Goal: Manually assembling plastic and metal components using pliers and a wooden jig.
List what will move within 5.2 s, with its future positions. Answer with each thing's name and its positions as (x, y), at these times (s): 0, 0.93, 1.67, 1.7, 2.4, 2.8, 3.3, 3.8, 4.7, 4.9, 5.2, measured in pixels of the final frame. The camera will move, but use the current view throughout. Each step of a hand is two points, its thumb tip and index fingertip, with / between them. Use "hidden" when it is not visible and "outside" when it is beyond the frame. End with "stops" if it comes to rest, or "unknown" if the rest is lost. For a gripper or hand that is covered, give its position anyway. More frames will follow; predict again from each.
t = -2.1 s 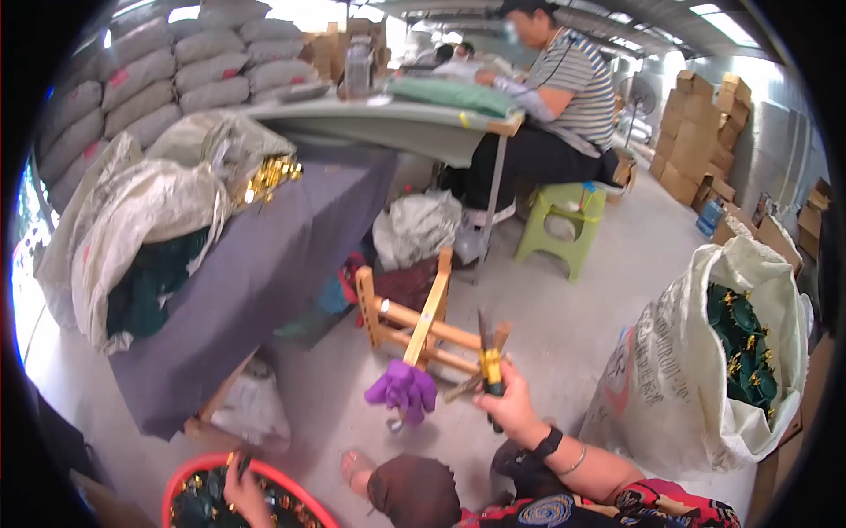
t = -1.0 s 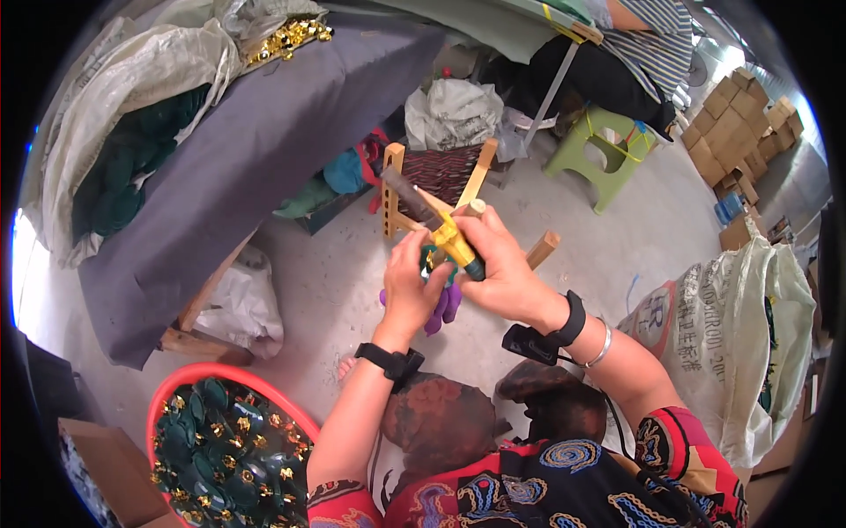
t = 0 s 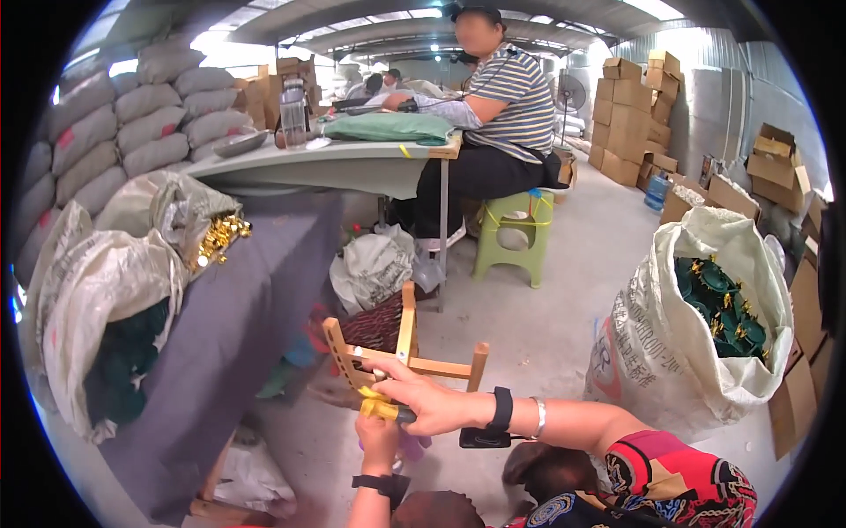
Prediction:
yellow and green handled pliers: (375, 404) (437, 403) (462, 388) (463, 389) (476, 372) (449, 369) (385, 400) (461, 281) (457, 361) (478, 382) (463, 407)
metal punch rod: hidden hidden (442, 419) (444, 420) (451, 398) (425, 385) (406, 382) (391, 379) (436, 382) (459, 410) (458, 415)
green plastic disc with gold cup: (483, 385) (696, 283) hidden hidden hidden hidden hidden hidden hidden hidden hidden
green plastic disc with gold cup: hidden hidden outside outside (336, 450) (397, 407) (399, 407) (401, 406) (376, 403) (502, 328) (733, 287)
left hand: (394, 407)/(392, 406) (703, 277)/(679, 212) outside outside (328, 460)/(322, 448) (396, 413)/(385, 384) (404, 408)/(398, 396) (399, 402)/(393, 400) (378, 401)/(369, 389) (507, 328)/(497, 307) (722, 286)/(700, 226)
right hand: (401, 421)/(370, 389) (447, 413)/(457, 387) (463, 428)/(453, 399) (462, 429)/(453, 401) (468, 413)/(465, 383) (447, 409)/(436, 371) (416, 419)/(390, 387) (465, 329)/(443, 274) (447, 402)/(447, 363) (466, 412)/(470, 384) (463, 450)/(455, 415)

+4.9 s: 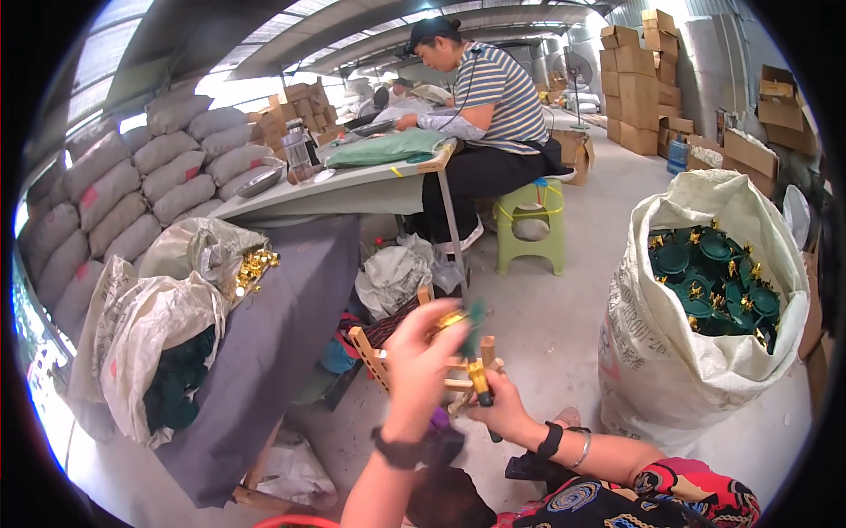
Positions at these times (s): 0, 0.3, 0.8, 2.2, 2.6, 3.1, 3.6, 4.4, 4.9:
yellow and green handled pliers: (477, 375) (461, 398) (473, 376) (410, 372) (394, 393) (441, 372) (417, 361) (441, 377) (454, 387)
metal punch rod: (461, 401) (461, 406) (459, 413) (407, 379) (408, 369) (409, 391) (403, 382) hidden hidden
green plastic disc with gold cup: (468, 326) (714, 263) hidden hidden hidden hidden hidden hidden hidden
green plastic disc with gold cup: hidden hidden hidden (417, 402) (417, 404) (417, 406) (408, 409) (699, 247) hidden
left hand: (470, 326)/(464, 308) (696, 265)/(667, 201) outside (412, 404)/(400, 379) (415, 399)/(411, 401) (412, 398)/(410, 395) (407, 413)/(393, 388) (683, 237)/(663, 201) (725, 324)/(579, 90)
right hand: (467, 403)/(471, 378) (461, 437)/(455, 406) (479, 413)/(466, 384) (423, 402)/(404, 369) (421, 408)/(394, 380) (472, 379)/(438, 348) (426, 396)/(416, 366) (448, 406)/(459, 382) (455, 414)/(458, 393)

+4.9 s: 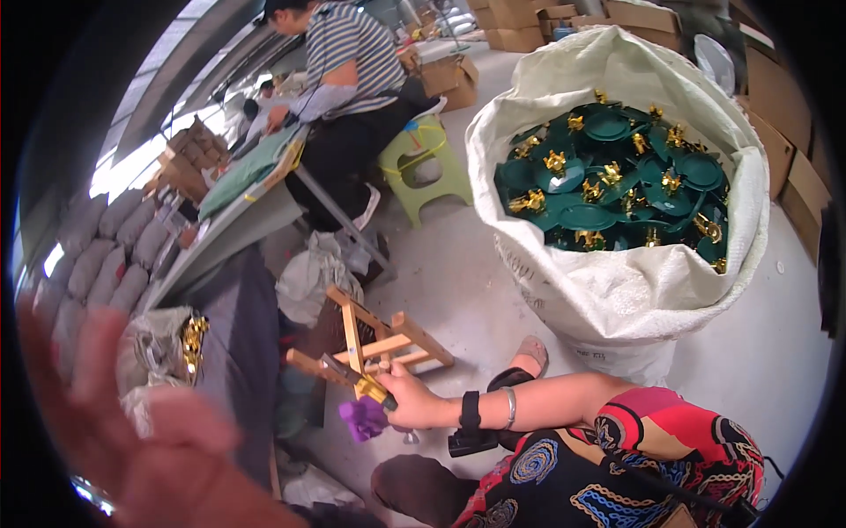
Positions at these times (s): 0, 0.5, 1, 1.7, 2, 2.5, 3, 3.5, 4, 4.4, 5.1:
yellow and green handled pliers: (369, 385) (370, 390) (369, 379) (301, 416) (234, 419) (260, 299) (296, 233) (301, 240) (319, 290) (346, 342) (366, 380)
metal punch rod: hidden hidden (375, 415) (290, 461) (232, 469) (243, 366) (269, 285) (273, 291) (299, 341) (332, 388) (371, 420)
right hand: (380, 410)/(376, 389) (384, 417)/(374, 390) (388, 402)/(369, 379) (328, 455)/(299, 421) (269, 473)/(236, 429) (271, 354)/(258, 321) (280, 266)/(285, 246) (289, 272)/(292, 253) (314, 320)/(313, 304) (352, 362)/(345, 355) (376, 395)/(365, 387)

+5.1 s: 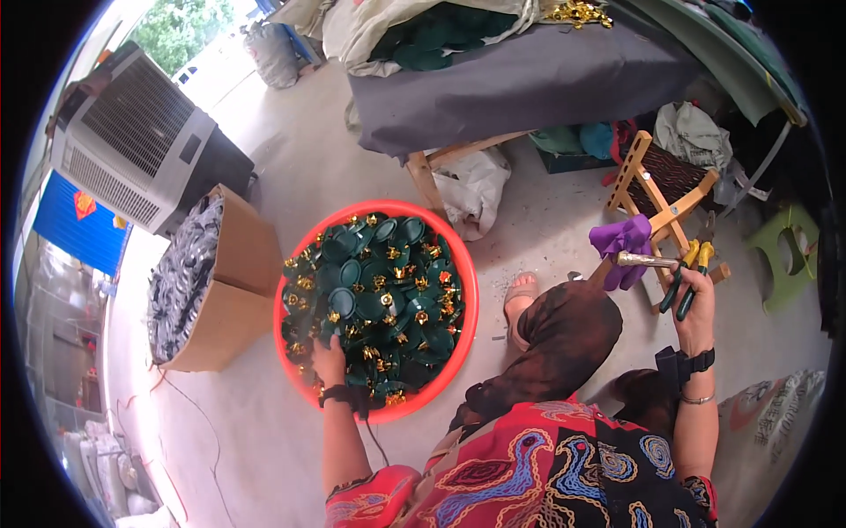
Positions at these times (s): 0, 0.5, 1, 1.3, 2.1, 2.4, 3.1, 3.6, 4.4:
yellow and green handled pliers: (697, 256) (701, 258) (710, 265) (692, 276) (686, 284) (694, 279) (685, 268) (691, 274) (714, 282)
metal punch rod: (649, 261) (656, 261) (669, 271) (656, 291) (646, 297) (652, 289) (648, 275) (656, 285) (666, 287)
left hand: (337, 333)/(316, 333) (381, 305)/(361, 296) (326, 280)/(304, 276) (286, 267)/(275, 267) (311, 262)/(309, 271) (324, 269)/(323, 269) (358, 266)/(339, 270) (377, 280)/(347, 271) (383, 292)/(359, 272)
right hand: (686, 271)/(682, 251) (691, 269)/(689, 252) (700, 279)/(701, 260) (684, 295)/(684, 275) (675, 304)/(676, 289) (678, 299)/(681, 284) (657, 293)/(670, 261) (664, 295)/(674, 273) (687, 306)/(692, 280)

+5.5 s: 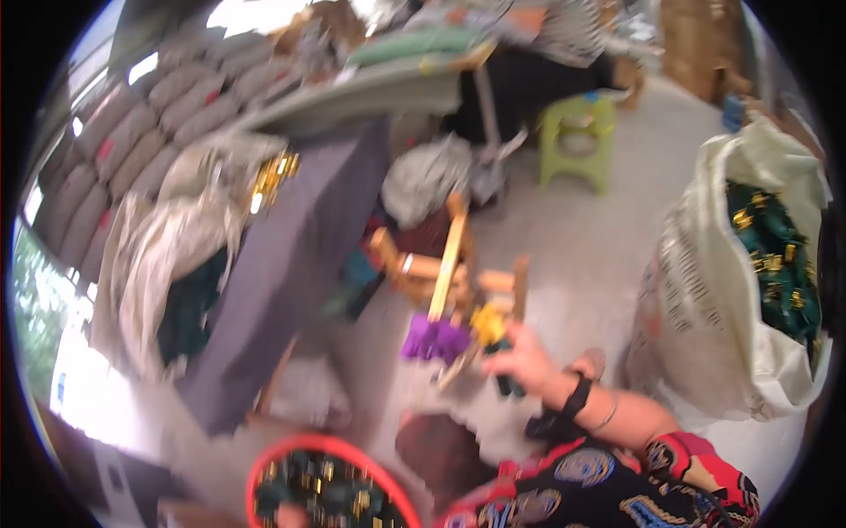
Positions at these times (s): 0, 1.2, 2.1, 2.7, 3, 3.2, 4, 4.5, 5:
yellow and green handled pliers: (488, 325) (439, 290) (410, 305) (445, 195) (419, 270) (394, 299) (457, 308) (499, 314) (500, 327)
metal punch rod: (457, 366) (423, 300) (417, 306) (431, 290) (435, 295) (418, 283) (447, 324) (468, 352) (473, 358)
left hand: (302, 495)/(300, 500) (426, 321)/(427, 329) (438, 318)/(436, 310) (438, 314)/(435, 309) (442, 319)/(439, 312) (435, 322)/(430, 312) (639, 271)/(630, 190) (325, 489)/(311, 482) (331, 479)/(325, 476)
right hand: (487, 363)/(485, 337) (444, 326)/(433, 294) (436, 321)/(408, 291) (461, 249)/(411, 203) (432, 300)/(412, 263) (421, 320)/(400, 289) (489, 345)/(496, 306) (500, 354)/(490, 320) (493, 368)/(496, 337)

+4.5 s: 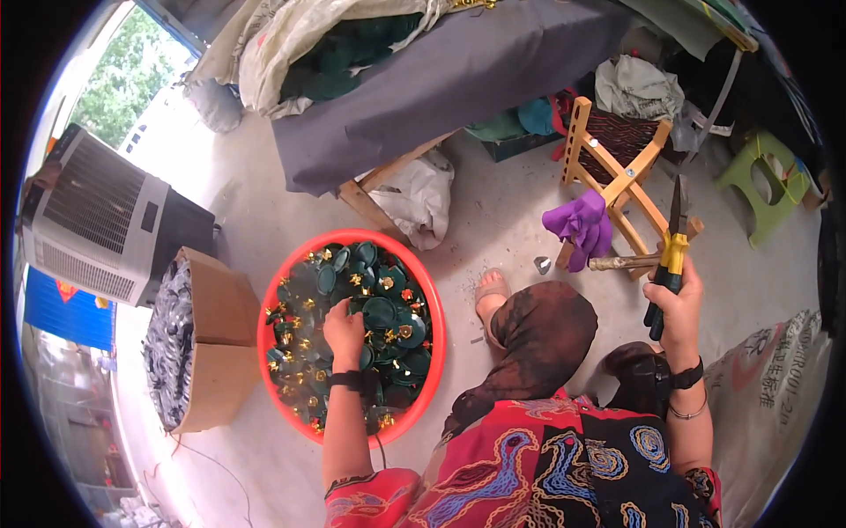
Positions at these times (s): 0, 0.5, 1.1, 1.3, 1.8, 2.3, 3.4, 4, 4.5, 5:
yellow and green handled pliers: (674, 251) (661, 263) (695, 206) (662, 184) (598, 173) (656, 188) (695, 216) (683, 235) (671, 251) (686, 240)
metal punch rod: (624, 263) (622, 272) (655, 199) (635, 182) (617, 170) (604, 197) (665, 218) (647, 242) (631, 263) (646, 248)
green plastic disc with gold cup: hidden hidden (596, 208) (597, 210) (602, 215) (606, 219) (619, 179) hidden hidden hidden
green plastic disc with gold cup: hidden hidden hidden hidden hidden hidden hidden hidden (370, 283) (425, 233)
left hand: (362, 312)/(352, 296) (375, 304)/(371, 298) (576, 216)/(584, 210) (578, 223)/(587, 217) (602, 211)/(603, 198) (603, 214)/(602, 201) (622, 183)/(627, 166) (767, 292)/(794, 235) (382, 297)/(370, 282) (429, 239)/(428, 228)
right hand: (652, 288)/(661, 249) (634, 296)/(650, 269) (666, 238)/(685, 200) (650, 221)/(657, 175) (622, 205)/(611, 160) (678, 218)/(671, 163) (662, 238)/(684, 213) (661, 276)/(681, 254) (644, 287)/(654, 251) (656, 269)/(670, 238)

